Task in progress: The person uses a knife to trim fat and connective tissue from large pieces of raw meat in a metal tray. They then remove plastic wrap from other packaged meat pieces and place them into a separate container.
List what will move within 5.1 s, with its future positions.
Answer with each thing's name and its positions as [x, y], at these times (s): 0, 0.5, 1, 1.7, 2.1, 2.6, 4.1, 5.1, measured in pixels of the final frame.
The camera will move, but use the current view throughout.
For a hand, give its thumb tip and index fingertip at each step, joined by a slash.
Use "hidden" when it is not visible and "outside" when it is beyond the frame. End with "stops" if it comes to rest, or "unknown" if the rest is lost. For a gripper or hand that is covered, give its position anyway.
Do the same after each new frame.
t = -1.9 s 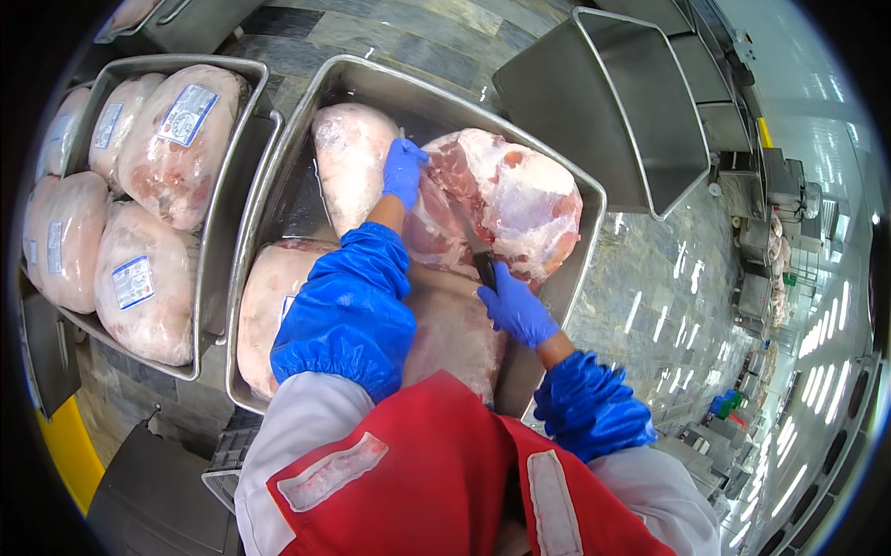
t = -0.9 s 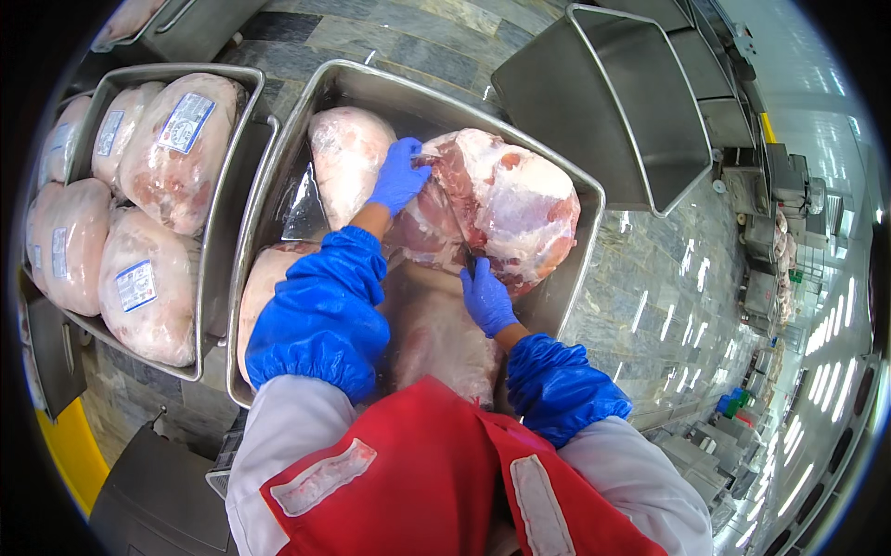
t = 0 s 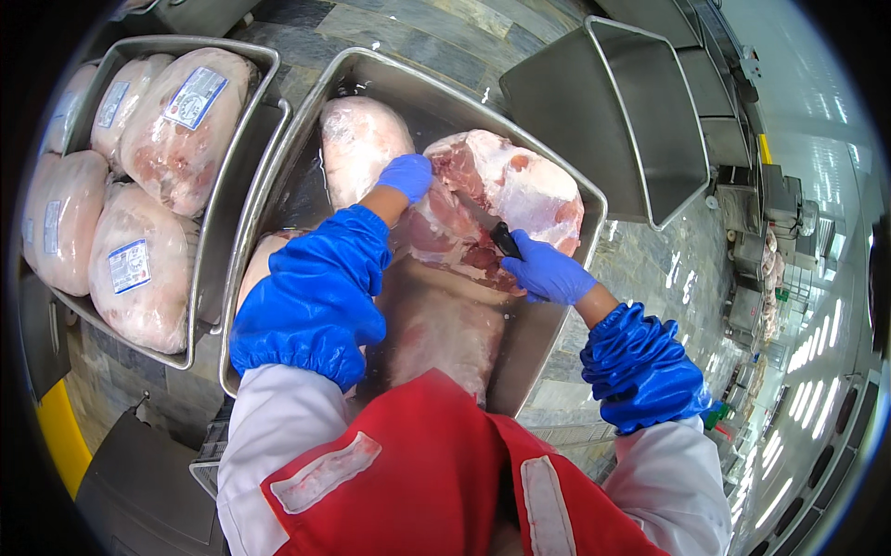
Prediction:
black-handled knife: [497, 232] [499, 234] [498, 243] [490, 236] [498, 240] [466, 251] [463, 248] [474, 246]
left hand: [426, 172]/[422, 173] [433, 165]/[428, 167] [436, 159]/[434, 162] [423, 162]/[423, 163] [431, 160]/[432, 150] [425, 163]/[429, 158] [425, 175]/[424, 171] [427, 172]/[424, 169]
right hand: [505, 262]/[511, 247] [511, 269]/[511, 241] [515, 284]/[520, 265] [502, 263]/[505, 247] [508, 270]/[517, 246] [462, 283]/[473, 267] [457, 272]/[470, 264] [473, 268]/[484, 259]

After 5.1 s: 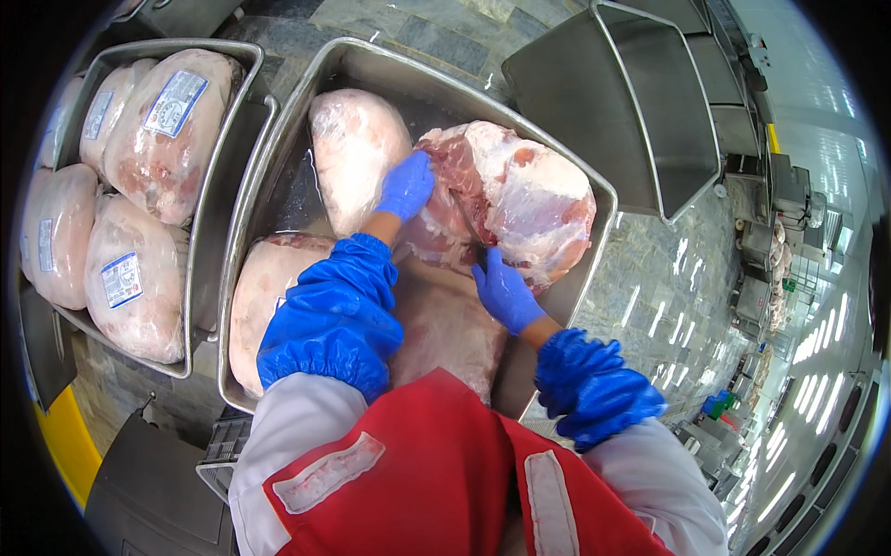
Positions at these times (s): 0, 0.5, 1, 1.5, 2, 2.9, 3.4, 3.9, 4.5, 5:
black-handled knife: [479, 246] [500, 226] [496, 232] [483, 244] [482, 235] [474, 244] [497, 232] [491, 232] [472, 256] [478, 227]
left hand: [429, 167]/[426, 164] [426, 167]/[423, 161] [432, 173]/[430, 171] [432, 169]/[429, 166] [433, 173]/[429, 173] [429, 166]/[426, 163] [412, 179]/[406, 169] [425, 180]/[424, 178] [432, 183]/[425, 188] [432, 181]/[427, 186]
right hand: [478, 269]/[490, 260] [528, 271]/[520, 231] [517, 271]/[512, 234] [490, 283]/[495, 244] [494, 269]/[497, 228] [475, 286]/[495, 247] [521, 278]/[508, 234] [507, 273]/[505, 260] [474, 298]/[485, 289] [480, 260]/[484, 256]

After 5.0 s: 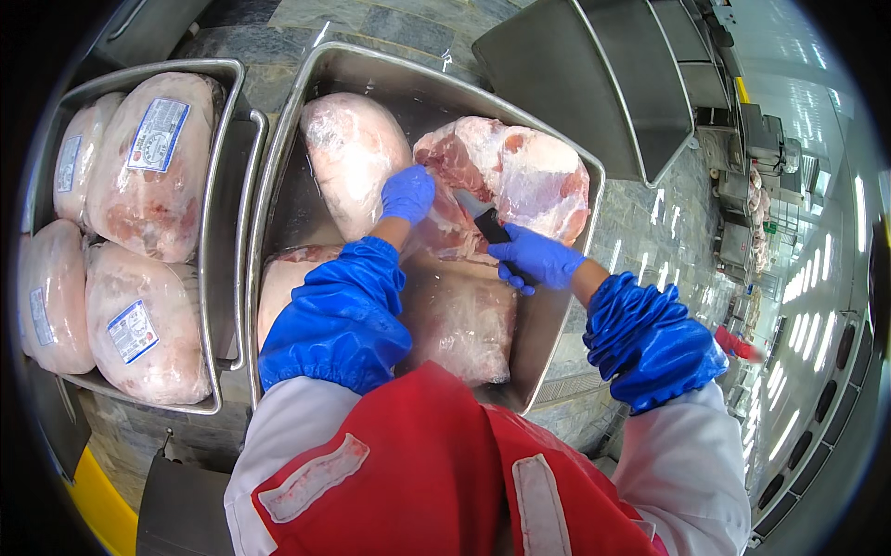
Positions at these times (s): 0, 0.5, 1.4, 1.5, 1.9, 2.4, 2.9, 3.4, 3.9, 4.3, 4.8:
black-handled knife: [484, 218] [472, 240] [503, 219] [501, 222] [496, 225] [483, 220] [481, 238] [479, 242] [571, 285] [581, 210] [574, 195]
left hand: [428, 176]/[422, 181] [427, 176]/[420, 179] [427, 169]/[420, 172] [425, 170]/[419, 174] [424, 168]/[418, 171] [428, 166]/[420, 172] [423, 167]/[414, 174] [421, 159]/[415, 161] [416, 181]/[410, 182] [405, 174]/[406, 160] [422, 116]/[421, 135]
right hand: [492, 249]/[492, 244] [479, 273]/[489, 265] [524, 248]/[526, 233] [521, 251]/[523, 237] [517, 249]/[522, 242] [487, 246]/[495, 239] [488, 261]/[497, 254] [479, 259]/[490, 252] [565, 303]/[573, 300] [562, 227]/[570, 219] [562, 222]/[572, 210]

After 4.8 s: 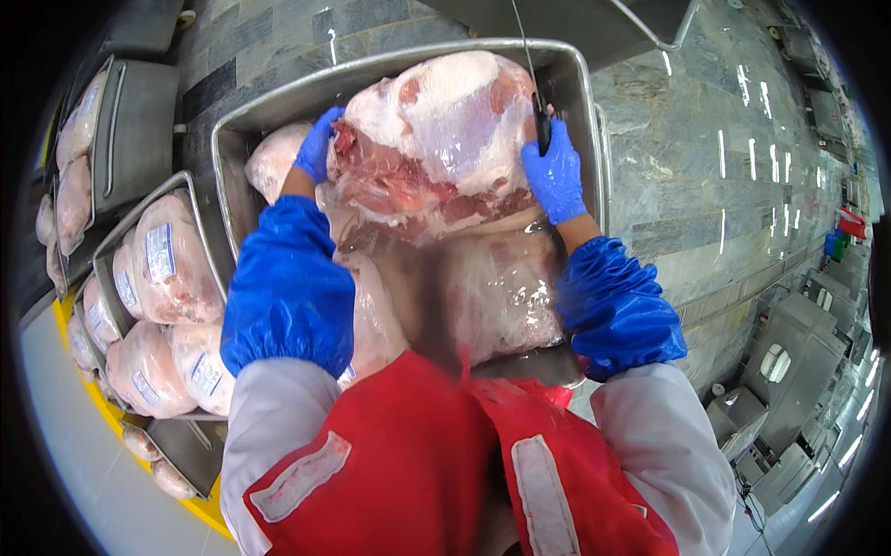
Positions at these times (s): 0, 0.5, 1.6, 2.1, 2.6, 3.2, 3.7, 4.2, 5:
black-handled knife: [537, 100] [509, 75] [561, 242] [511, 206] [546, 183] [571, 162] [507, 92] [529, 148] [638, 92]
large unwrapped piece of raw meat: [437, 146] [449, 183] [449, 192] [431, 170] [424, 169] [423, 156] [373, 112] [387, 107] [478, 100]
left hand: [339, 110]/[345, 129] [360, 217]/[374, 212] [376, 282]/[418, 259] [335, 230]/[346, 219] [373, 236]/[396, 225] [352, 229]/[366, 212] [315, 163]/[321, 161] [294, 132]/[301, 124] [411, 116]/[364, 106]
right hand: [534, 141]/[549, 119] [515, 105]/[518, 93] [521, 278]/[530, 234] [482, 239]/[486, 230] [521, 213]/[522, 191] [531, 196]/[534, 163] [470, 133]/[480, 108] [463, 176]/[486, 148] [592, 101]/[606, 94]

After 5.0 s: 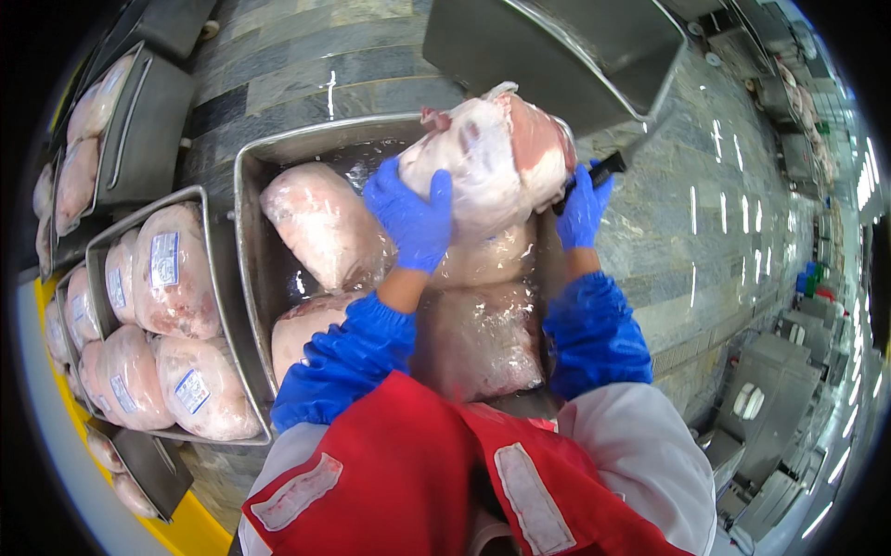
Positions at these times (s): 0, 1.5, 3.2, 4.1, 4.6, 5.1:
black-handled knife: [617, 161] [518, 208] [517, 70] [511, 218] [473, 121] [432, 71]
large unwrapped piece of raw meat: [486, 164] [431, 198] [431, 159] [437, 161] stops
left hand: [433, 172]/[393, 157] [470, 290]/[472, 277] [409, 151]/[380, 111] [424, 114]/[422, 73] [399, 107]/[392, 79] [399, 106]/[392, 79]
right hand: [578, 169]/[590, 163] [502, 222]/[500, 216] [465, 105]/[474, 102] [510, 294]/[521, 236] [544, 165]/[502, 103] [478, 58]/[458, 39]

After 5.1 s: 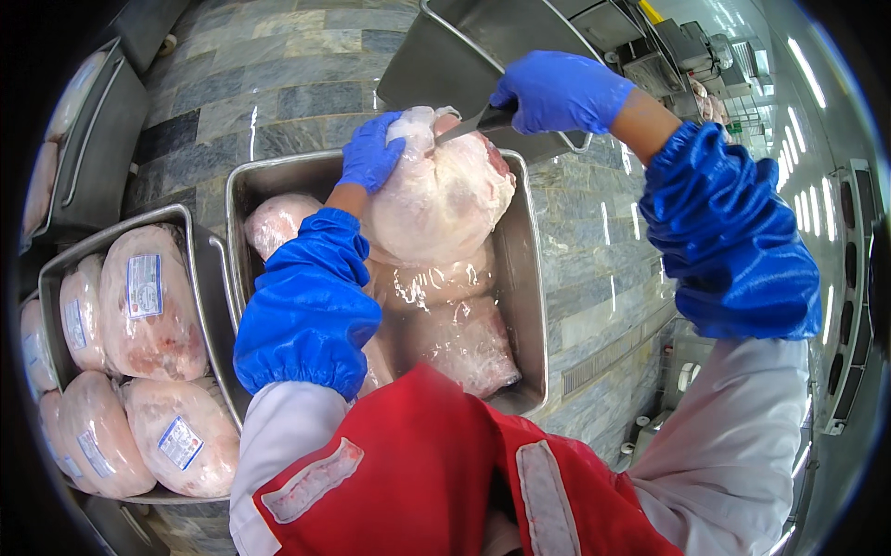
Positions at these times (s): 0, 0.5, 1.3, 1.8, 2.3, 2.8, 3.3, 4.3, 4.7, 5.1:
black-handled knife: [487, 120] [514, 146] [542, 178] [520, 179] [476, 208] [482, 195] [447, 214] [470, 188] [452, 206] [474, 185]
left hand: [400, 141]/[392, 115] [407, 151]/[398, 116] [418, 137]/[417, 122] [421, 133]/[420, 118] [404, 138]/[403, 122] [393, 136]/[385, 122] [397, 128]/[393, 114] [430, 116]/[426, 116] [438, 131]/[439, 123] [428, 115]/[431, 117]
right hand: [529, 118]/[504, 99] [549, 172]/[532, 142] [574, 215]/[560, 183] [555, 216]/[533, 183] [498, 257]/[493, 218] [503, 246]/[492, 210] [450, 263]/[466, 219] [470, 249]/[465, 230] [453, 256]/[470, 212] [467, 233]/[465, 235]

